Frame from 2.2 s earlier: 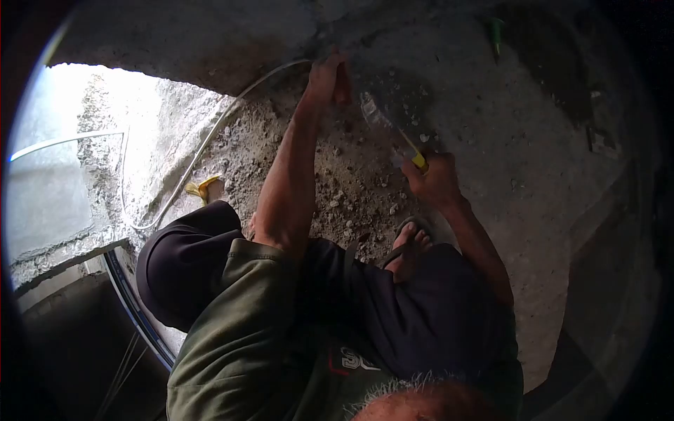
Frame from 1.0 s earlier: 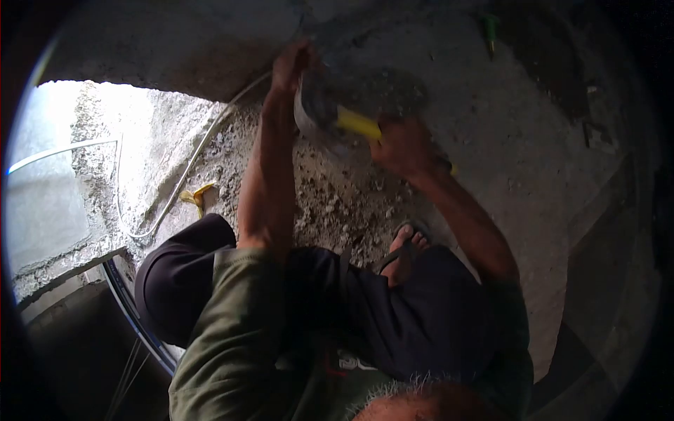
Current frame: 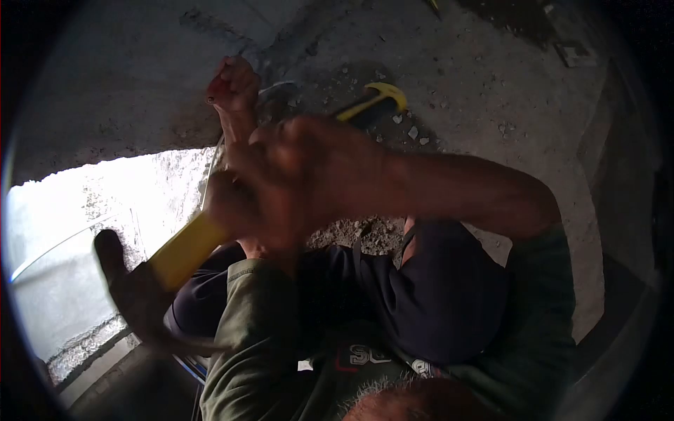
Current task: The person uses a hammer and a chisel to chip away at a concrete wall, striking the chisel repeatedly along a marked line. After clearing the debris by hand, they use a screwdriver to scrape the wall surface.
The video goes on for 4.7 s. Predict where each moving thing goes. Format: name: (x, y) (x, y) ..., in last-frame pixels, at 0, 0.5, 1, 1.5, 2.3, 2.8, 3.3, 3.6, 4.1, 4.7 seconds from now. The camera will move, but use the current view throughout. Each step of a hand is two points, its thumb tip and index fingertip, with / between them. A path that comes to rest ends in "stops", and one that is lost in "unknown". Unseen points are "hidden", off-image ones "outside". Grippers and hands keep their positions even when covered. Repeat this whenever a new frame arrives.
yellow-handled claw hammer: (200, 240) (254, 135) (230, 99) (171, 72) (411, 70) (366, 139) (344, 72) (375, 51) (395, 32) (353, 63)
red-handled chisel: (221, 84) (221, 82) (212, 66) (246, 65) (300, 69) (276, 58) (280, 51) (270, 29) (269, 28) (274, 34)
left hand: (219, 59)/(222, 62) (220, 61)/(222, 63) (209, 52)/(219, 50) (205, 43)/(209, 46) (282, 47)/(293, 59) (257, 40)/(264, 50) (254, 50)/(260, 49) (256, 30)/(260, 30) (255, 30)/(256, 31) (261, 31)/(271, 28)
right hand: (239, 192)/(247, 165) (274, 143)/(270, 128) (259, 114)/(262, 100) (205, 84)/(229, 63) (402, 84)/(389, 82) (361, 129)/(371, 119) (335, 83)/(344, 90) (348, 59)/(333, 55) (348, 75)/(340, 45) (342, 78)/(356, 94)

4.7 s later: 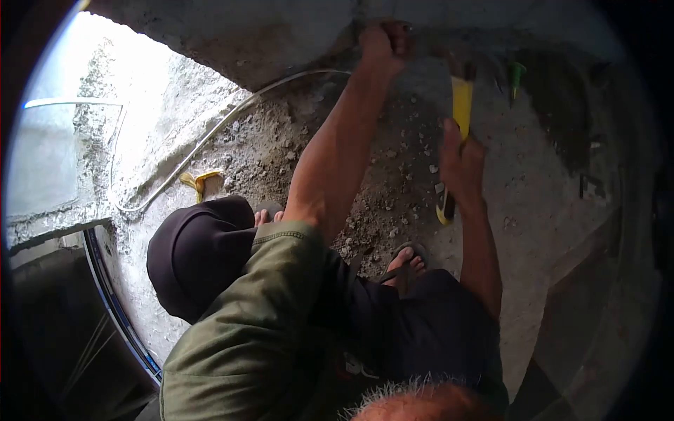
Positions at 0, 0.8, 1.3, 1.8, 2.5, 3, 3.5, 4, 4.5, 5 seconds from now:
yellow-handled claw hammer: (461, 116) (456, 158) (473, 160) (409, 201) (431, 182) (430, 193) (406, 177) (387, 168) (369, 155) (366, 152)
red-handled chisel: (394, 32) (383, 100) (368, 119) (391, 106) (403, 93) (400, 77) (402, 71) (397, 73) (384, 72) (377, 65)
left hand: (384, 20)/(397, 26) (390, 69)/(383, 65) (397, 104)/(385, 111) (402, 82)/(404, 99) (411, 73)/(411, 84) (397, 59)/(411, 74) (397, 51)/(402, 59) (394, 52)/(402, 60) (387, 51)/(389, 63) (384, 44)/(386, 58)
right hand: (447, 122)/(442, 139) (448, 167)/(440, 176) (461, 167)/(453, 170) (430, 62)/(441, 91) (431, 185)/(402, 177) (427, 197)/(400, 188) (400, 170)/(377, 161) (413, 221)/(392, 191) (352, 160)/(346, 163) (348, 150)/(345, 160)

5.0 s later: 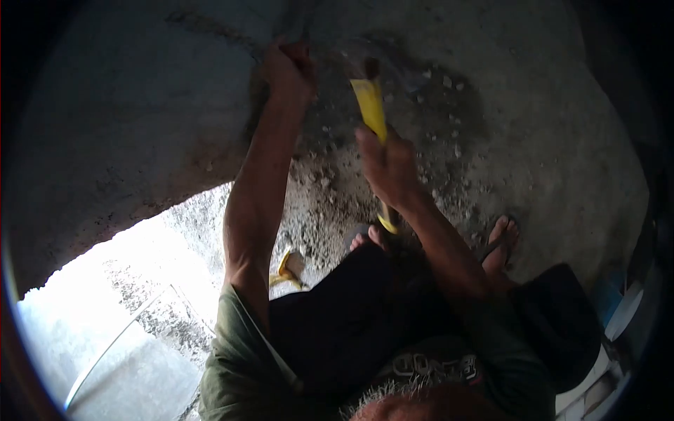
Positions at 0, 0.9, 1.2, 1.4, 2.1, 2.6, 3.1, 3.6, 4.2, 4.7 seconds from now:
yellow-handled claw hammer: (373, 116) (409, 112) (413, 140) (423, 155) (438, 139) (422, 144) (410, 105) (513, 42) (390, 99) (379, 80)
red-handled chisel: (295, 53) (332, 112) (309, 84) (304, 78) (329, 65) (334, 56) (318, 45) (286, 29) (300, 73) (289, 52)
left hand: (278, 35)/(293, 41) (327, 84)/(334, 99) (295, 56)/(305, 72) (291, 51)/(299, 68) (302, 44)/(312, 47) (308, 34)/(321, 36) (295, 31)/(301, 39) (267, 27)/(274, 29) (279, 51)/(296, 64) (268, 37)/(282, 45)
right hand: (359, 130)/(366, 140) (396, 124)/(394, 140) (396, 154)/(399, 160) (396, 160)/(402, 159) (430, 134)/(393, 141) (402, 138)/(380, 148) (391, 113)/(383, 142) (446, 37)/(400, 52) (386, 109)/(384, 122) (376, 108)/(375, 98)

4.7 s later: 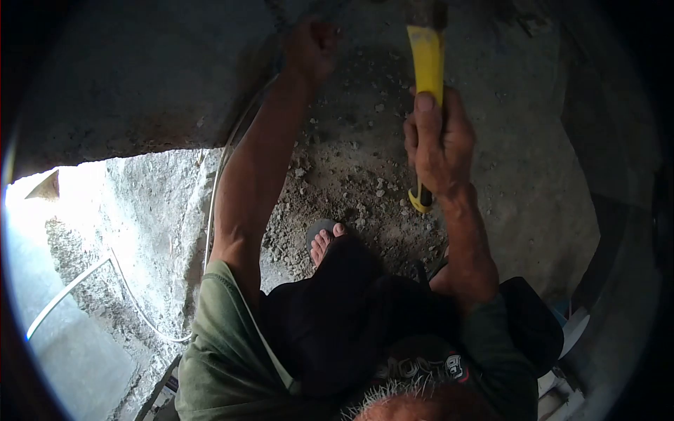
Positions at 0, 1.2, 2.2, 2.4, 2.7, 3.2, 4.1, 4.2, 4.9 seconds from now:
yellow-handled claw hammer: (428, 79) (361, 62) (341, 52) (379, 61) (405, 109) (468, 48) outside outside (404, 24)
red-handled chisel: (323, 35) (319, 105) (300, 116) (308, 105) (318, 71) (322, 21) outside outside (294, 2)
left hand: (311, 15)/(320, 27) (316, 75)/(324, 84) (304, 80)/(304, 88) (307, 64)/(315, 70) (312, 42)/(317, 61) (313, 15)/(307, 26) outside outside outside
right hand: (425, 98)/(413, 93) (359, 75)/(366, 85) (332, 66)/(339, 71) (365, 68)/(362, 75) (390, 120)/(387, 122) (455, 72)/(439, 65) outside outside (394, 41)/(406, 54)

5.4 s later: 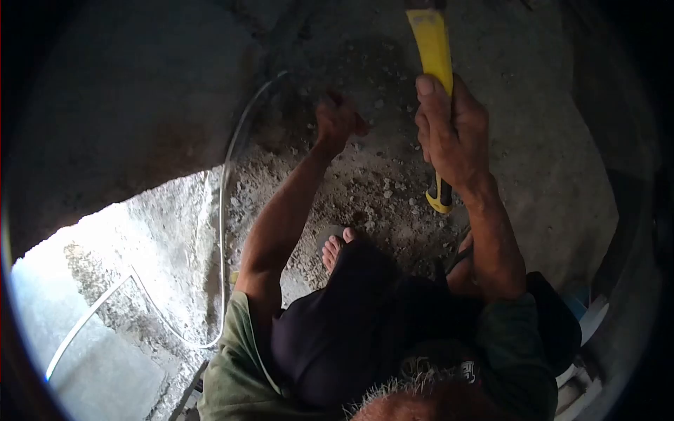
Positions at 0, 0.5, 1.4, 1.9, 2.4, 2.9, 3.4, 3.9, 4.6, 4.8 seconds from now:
yellow-handled claw hammer: (436, 65) (442, 97) (442, 96) (378, 104) (406, 130) (366, 157) (363, 152) (411, 149) (432, 175) (393, 111)
red-handled chisel: (351, 118) (322, 86) (348, 57) (331, 70) (327, 79) (284, 78) (289, 72) (298, 59) (297, 52) (293, 51)
left hand: (351, 93)/(348, 92) (315, 54)/(322, 69) (333, 40)/(355, 50) (318, 46)/(338, 62) (317, 47)/(330, 66) (282, 54)/(285, 69) (290, 49)/(292, 60) (291, 34)/(295, 49) (279, 25)/(287, 39) (285, 34)/(291, 49)
right hand: (419, 85)/(418, 97) (424, 111)/(416, 118) (440, 91)/(416, 105) (373, 102)/(362, 124) (401, 129)/(381, 143) (369, 148)/(388, 146) (370, 144)/(380, 147) (371, 128)/(376, 123) (389, 124)/(380, 104) (380, 136)/(386, 132)

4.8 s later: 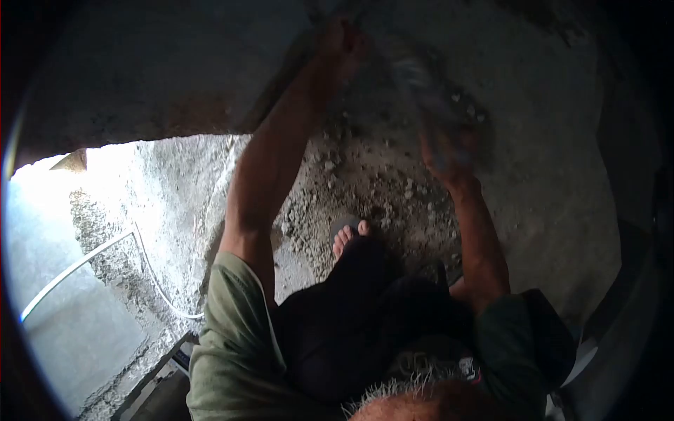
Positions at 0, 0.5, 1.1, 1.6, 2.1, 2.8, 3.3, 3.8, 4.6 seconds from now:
yellow-handled claw hammer: (432, 111) (458, 129) (443, 117) (446, 98) (437, 94) (451, 118) (381, 113) (371, 161) (427, 138)
red-handled chisel: (350, 37) (369, 30) (384, 57) (393, 44) (386, 45) (356, 59) (323, 50) (318, 50) (367, 65)
left hand: (345, 20)/(348, 34) (358, 8)/(368, 16) (383, 30)/(366, 44) (377, 29)/(373, 41) (373, 29)/(362, 36) (354, 33)/(356, 42) (328, 26)/(334, 40) (319, 19)/(327, 30) (385, 69)/(382, 77)
right hand: (417, 132)/(422, 130) (435, 123)/(439, 121) (452, 115)/(434, 121) (451, 96)/(438, 105) (440, 85)/(427, 96) (440, 127)/(437, 135) (393, 137)/(413, 123) (390, 152)/(410, 134) (418, 146)/(426, 137)

